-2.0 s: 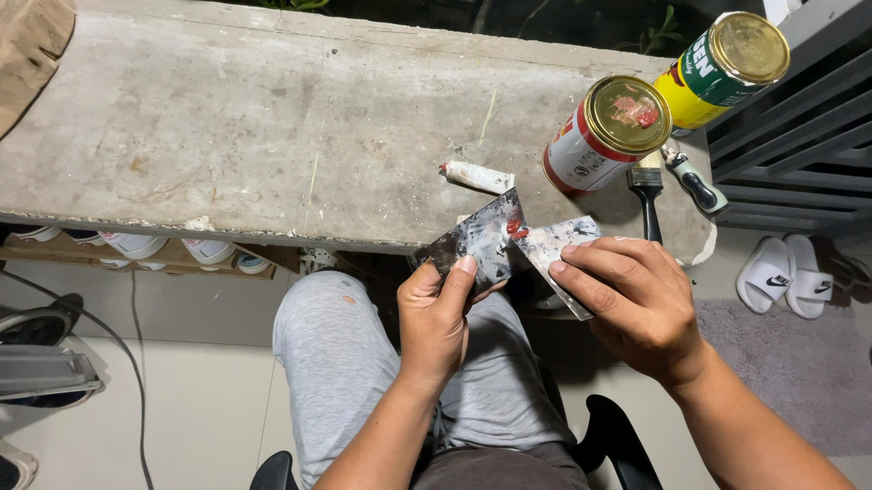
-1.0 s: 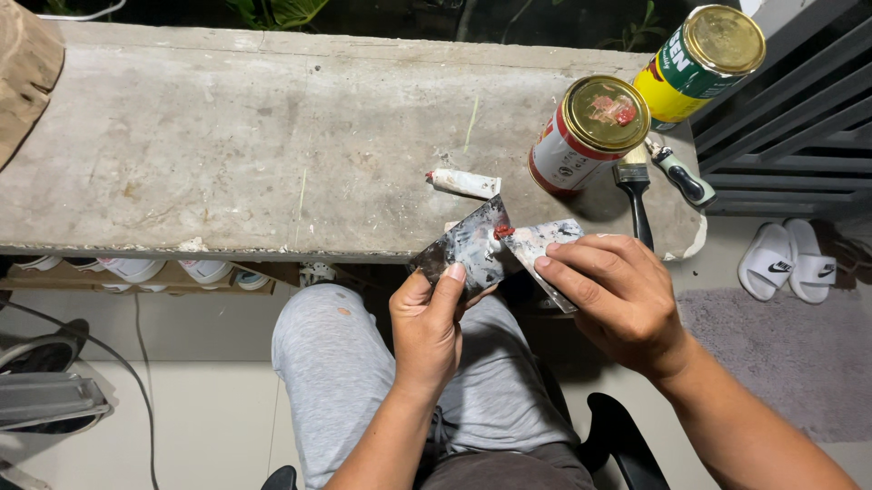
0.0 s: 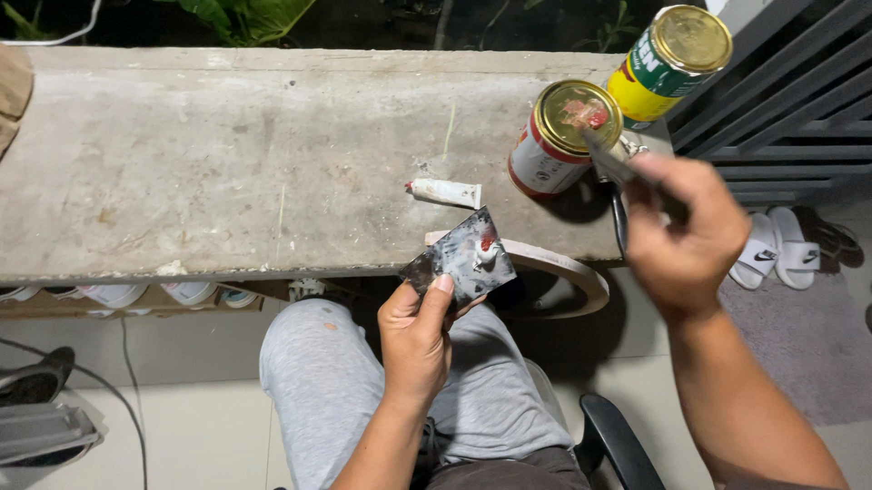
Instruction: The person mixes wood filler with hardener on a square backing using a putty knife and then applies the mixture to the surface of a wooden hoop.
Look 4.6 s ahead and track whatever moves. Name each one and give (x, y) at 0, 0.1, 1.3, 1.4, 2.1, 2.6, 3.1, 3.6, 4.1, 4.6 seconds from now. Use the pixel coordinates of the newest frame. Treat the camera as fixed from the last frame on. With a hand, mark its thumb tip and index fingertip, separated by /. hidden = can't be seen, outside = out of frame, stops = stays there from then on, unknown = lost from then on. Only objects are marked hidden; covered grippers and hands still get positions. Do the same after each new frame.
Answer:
square metal backing plate smeared with filler: (462, 260) (465, 263) (442, 259) (441, 259) (436, 257) (445, 261) (412, 276) (393, 299) (403, 305) (364, 308)
flat metal putty knife blade: (616, 169) (676, 132) (623, 166) (626, 168) (697, 168) (709, 180) (553, 266) (498, 270) (490, 295) (525, 249)
left hand: (446, 281)/(453, 263) (447, 280)/(454, 262) (424, 275)/(429, 268) (423, 275)/(427, 258) (417, 273)/(423, 264) (423, 275)/(431, 263) (391, 283)/(401, 271) (377, 304)/(388, 306) (379, 298)/(382, 285) (341, 304)/(341, 285)
right hand: (637, 181)/(650, 156) (679, 130)/(713, 94) (626, 152)/(627, 149) (629, 155)/(630, 150) (702, 153)/(707, 141) (686, 169)/(699, 203) (559, 258)/(576, 243) (502, 262)/(508, 244) (484, 273)/(478, 241) (527, 230)/(549, 199)

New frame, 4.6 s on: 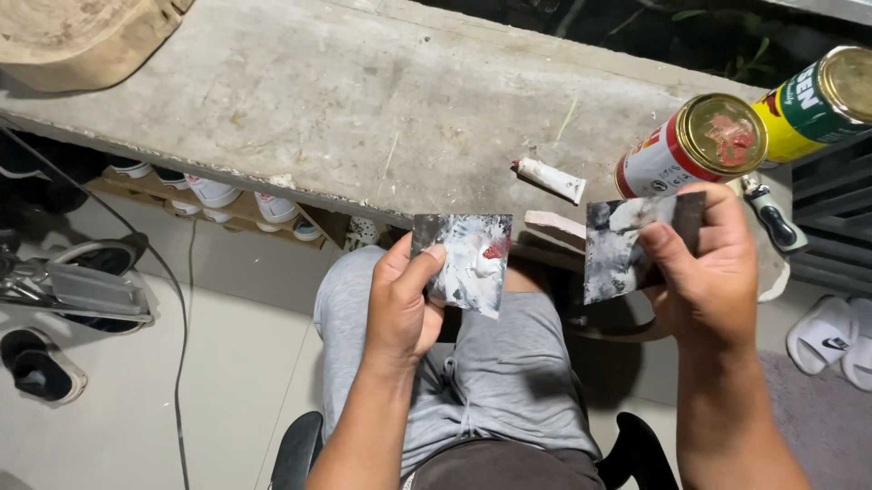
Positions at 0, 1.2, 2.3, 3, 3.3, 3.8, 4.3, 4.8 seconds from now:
square metal backing plate smeared with filler: (462, 259) (449, 256) (471, 266) (457, 270) (454, 273) (454, 273) (447, 276) (448, 283)
flat metal putty knife blade: (638, 245) (599, 253) (556, 268) (534, 272) (526, 276) (502, 289) stops
left hand: (442, 249)/(445, 232) (429, 245)/(432, 229) (454, 259)/(465, 253) (450, 259)/(460, 252) (442, 264)/(451, 256) (438, 257)/(444, 243) (432, 262)/(434, 245) (436, 270)/(440, 254)
right hand: (649, 226)/(679, 202) (619, 247)/(619, 239) (564, 255)/(568, 257) (536, 260)/(539, 258) (532, 263)/(536, 264) (508, 297)/(497, 293) (512, 328)/(478, 310) (527, 322)/(486, 314)

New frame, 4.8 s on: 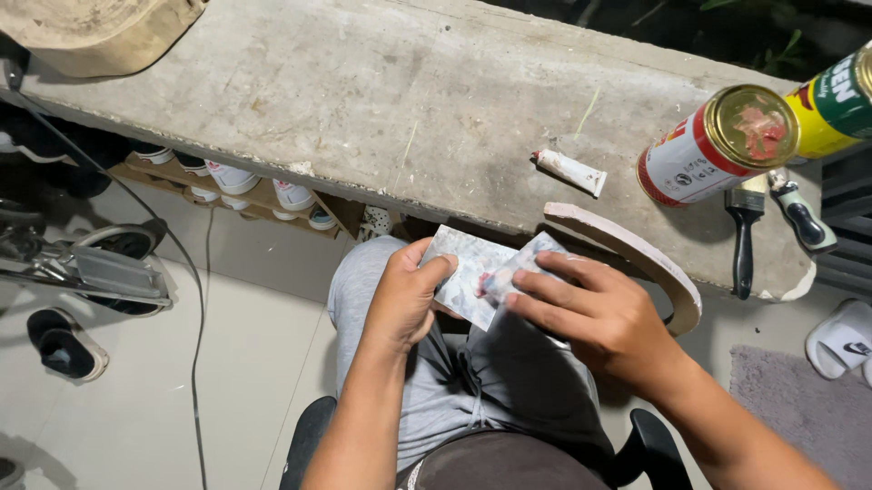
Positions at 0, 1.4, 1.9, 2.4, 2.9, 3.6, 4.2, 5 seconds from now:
square metal backing plate smeared with filler: (467, 274) (466, 277) (469, 273) (468, 267) (476, 265) (477, 279) (454, 251) (486, 258)
flat metal putty knife blade: (533, 282) (519, 282) (526, 285) (531, 280) (572, 280) (538, 275) (567, 279) (543, 277)
left hand: (456, 261)/(459, 245) (466, 264)/(468, 247) (457, 258)/(461, 244) (453, 253)/(457, 239) (459, 257)/(468, 247) (469, 266)/(482, 259) (441, 241)/(444, 221) (477, 253)/(473, 235)
right hand: (553, 311)/(510, 304) (541, 312)/(501, 302) (546, 319)/(504, 309) (558, 346)/(515, 302) (581, 271)/(581, 251) (536, 267)/(533, 252) (568, 275)/(557, 252) (540, 310)/(521, 290)

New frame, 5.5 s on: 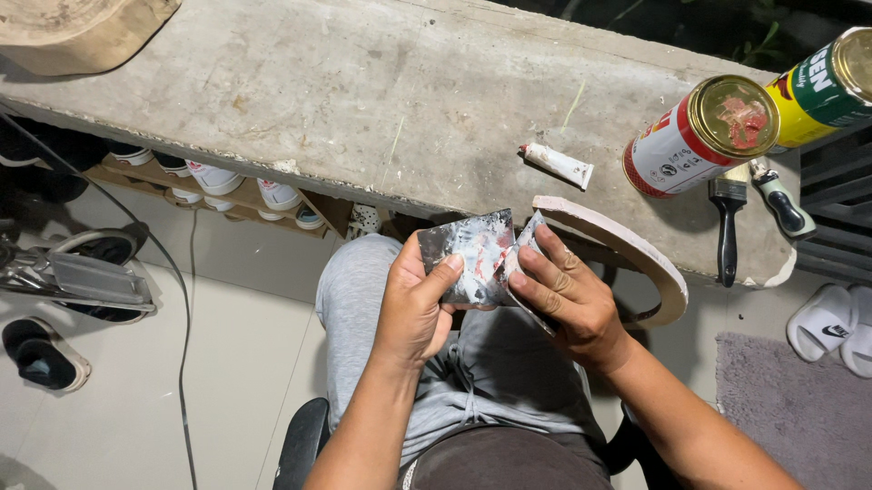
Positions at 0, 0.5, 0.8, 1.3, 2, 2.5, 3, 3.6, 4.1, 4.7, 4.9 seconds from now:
square metal backing plate smeared with filler: (467, 259) (468, 266) (473, 264) (481, 259) (460, 262) (481, 281) (491, 272) (488, 270) (489, 285) (465, 292) (465, 294)
flat metal putty knife blade: (529, 268) (530, 260) (547, 254) (543, 260) (586, 241) (560, 280) (542, 288) (566, 273) (575, 256) (563, 247) (555, 254)
left hand: (462, 252)/(456, 237) (457, 255)/(452, 241) (458, 255)/(456, 235) (470, 256)/(467, 237) (446, 257)/(445, 233) (466, 274)/(473, 251) (482, 276)/(484, 256) (479, 273)/(470, 257) (478, 283)/(466, 262) (457, 286)/(458, 266) (458, 288)/(459, 265)
right hand: (523, 301)/(510, 282) (518, 292)/(510, 266) (529, 271)/(538, 235) (546, 281)/(524, 260) (600, 255)/(620, 198) (547, 274)/(560, 237) (531, 336)/(553, 323) (575, 300)/(558, 261) (586, 335)/(566, 246) (571, 238)/(585, 219) (560, 242)/(570, 224)

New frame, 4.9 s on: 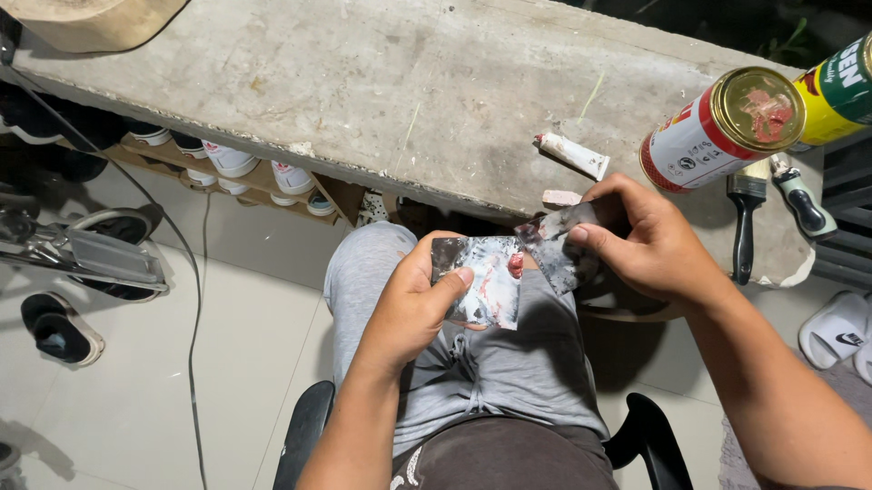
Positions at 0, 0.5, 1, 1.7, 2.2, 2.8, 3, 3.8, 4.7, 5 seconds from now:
square metal backing plate smeared with filler: (477, 280) (477, 281) (468, 263) (461, 256) (479, 271) (471, 269) (474, 272) (479, 277) stops
flat metal putty knife blade: (568, 244) (548, 272) (567, 257) (596, 250) (562, 271) (535, 270) (541, 256) (542, 261) (549, 267) (544, 261)
left hand: (470, 273)/(472, 251) (466, 270)/(475, 253) (455, 256)/(457, 236) (448, 251)/(438, 229) (467, 262)/(471, 242) (466, 258)/(463, 243) (469, 259)/(464, 245) (472, 265)/(469, 251) stops
right hand: (574, 232)/(586, 214) (554, 261)/(557, 237) (595, 275)/(570, 214) (603, 250)/(604, 218) (566, 268)/(570, 244) (553, 303)/(514, 289) (553, 290)/(517, 275) (553, 298)/(516, 285) (563, 306)/(529, 294) (556, 302)/(520, 288)

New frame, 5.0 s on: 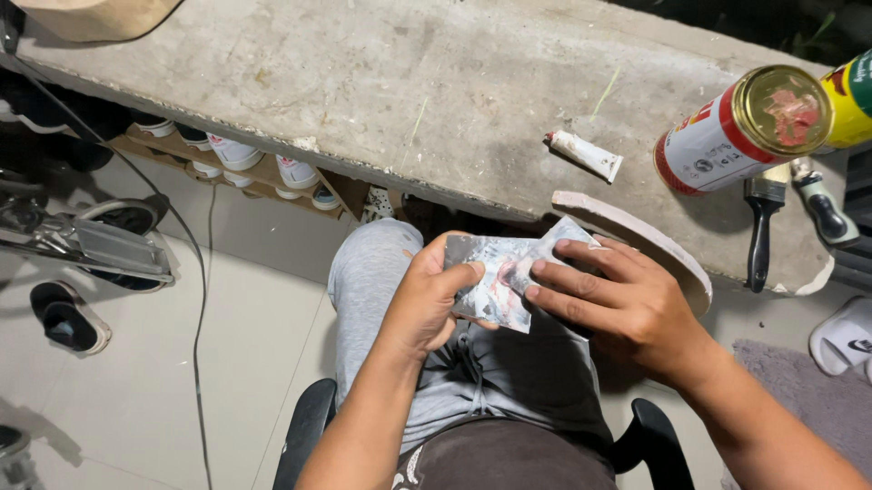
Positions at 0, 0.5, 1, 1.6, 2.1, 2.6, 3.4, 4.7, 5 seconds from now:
flat metal putty knife blade: (557, 265) (567, 267) (557, 267) (558, 271) (555, 271) (557, 260) (564, 258) (579, 255) (546, 268)
left hand: (486, 267)/(480, 253) (488, 267)/(483, 254) (490, 268)/(485, 252) (485, 265)/(478, 251) (490, 269)/(491, 251) (484, 264)/(483, 244) (479, 260)/(481, 244) (472, 251)/(490, 247) (481, 255)/(499, 259)
right hand: (569, 309)/(531, 293) (576, 307)/(540, 291) (567, 308)/(529, 290) (570, 315)/(532, 302) (575, 318)/(529, 292) (579, 320)/(531, 295) (585, 321)/(536, 292) (580, 246)/(580, 230) (546, 262)/(533, 238)

